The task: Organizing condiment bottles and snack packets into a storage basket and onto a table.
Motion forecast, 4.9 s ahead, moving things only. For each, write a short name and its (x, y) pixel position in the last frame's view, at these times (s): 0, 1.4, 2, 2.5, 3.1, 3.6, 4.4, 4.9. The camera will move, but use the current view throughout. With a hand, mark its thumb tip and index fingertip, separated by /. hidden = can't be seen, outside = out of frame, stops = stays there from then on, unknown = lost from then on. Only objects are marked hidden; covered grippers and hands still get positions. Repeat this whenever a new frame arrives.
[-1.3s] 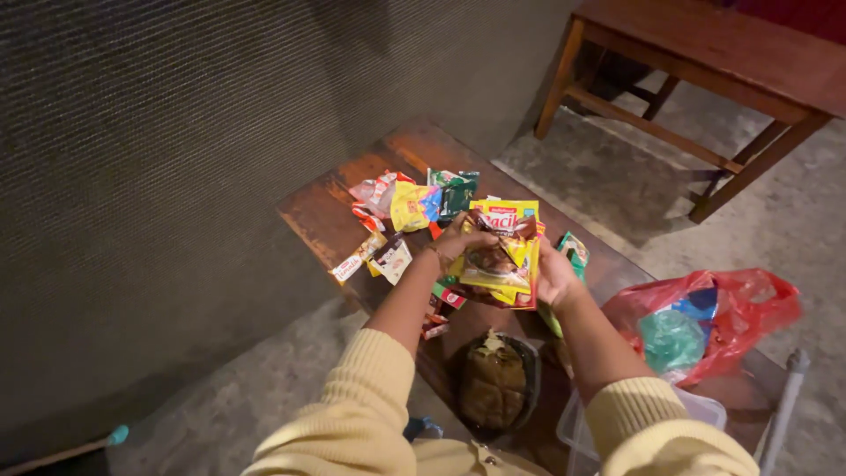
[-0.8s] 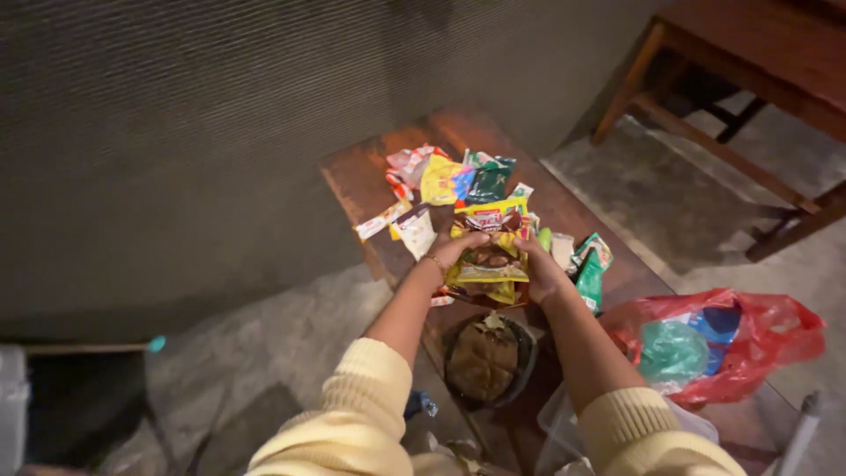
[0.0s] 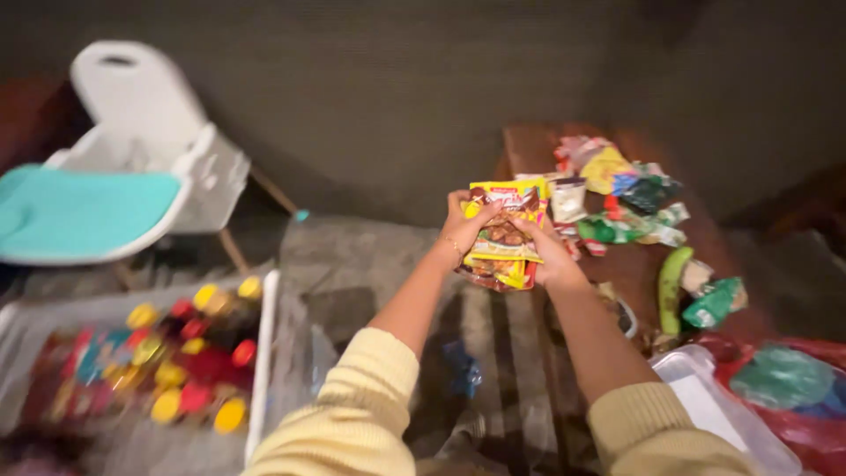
stack of yellow seasoning packets: (505, 233) (65, 475) outside (82, 455) (66, 463) (68, 463) (70, 472) outside
left hand: (500, 204)/(474, 195) (74, 437)/(83, 400) outside/(61, 437) (96, 464)/(86, 424) outside/(67, 436) (77, 457)/(63, 437) (33, 455)/(35, 439) (8, 374)/(17, 356)
right hand: (518, 221)/(521, 200) (120, 432)/(122, 399) (100, 468)/(98, 430) (135, 447)/(135, 417) (140, 451)/(158, 409) (151, 424)/(160, 410) (181, 438)/(199, 428) (192, 411)/(196, 417)

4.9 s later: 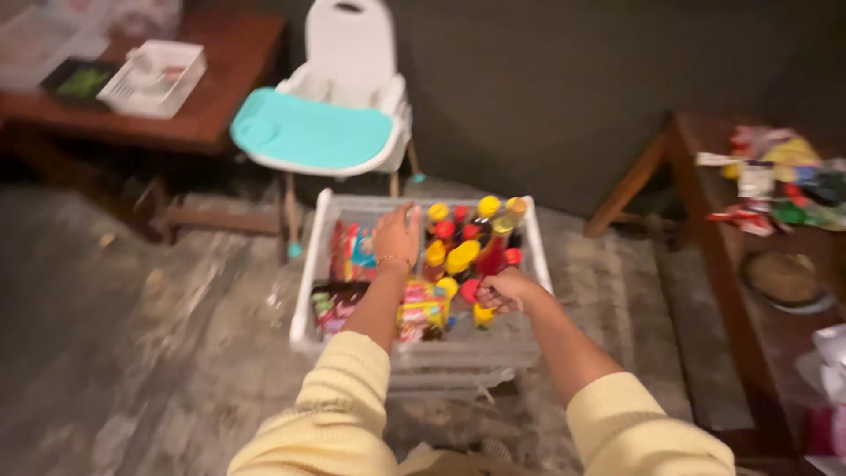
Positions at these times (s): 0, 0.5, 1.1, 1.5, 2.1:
left hand: (420, 209)/(412, 200) (586, 169)/(573, 165) (717, 181)/(706, 188) (725, 199)/(717, 199) (718, 223)/(716, 226)
right hand: (481, 283)/(483, 288) (678, 239)/(662, 236) (802, 282)/(784, 278) (790, 271)/(778, 271) (749, 253)/(741, 250)

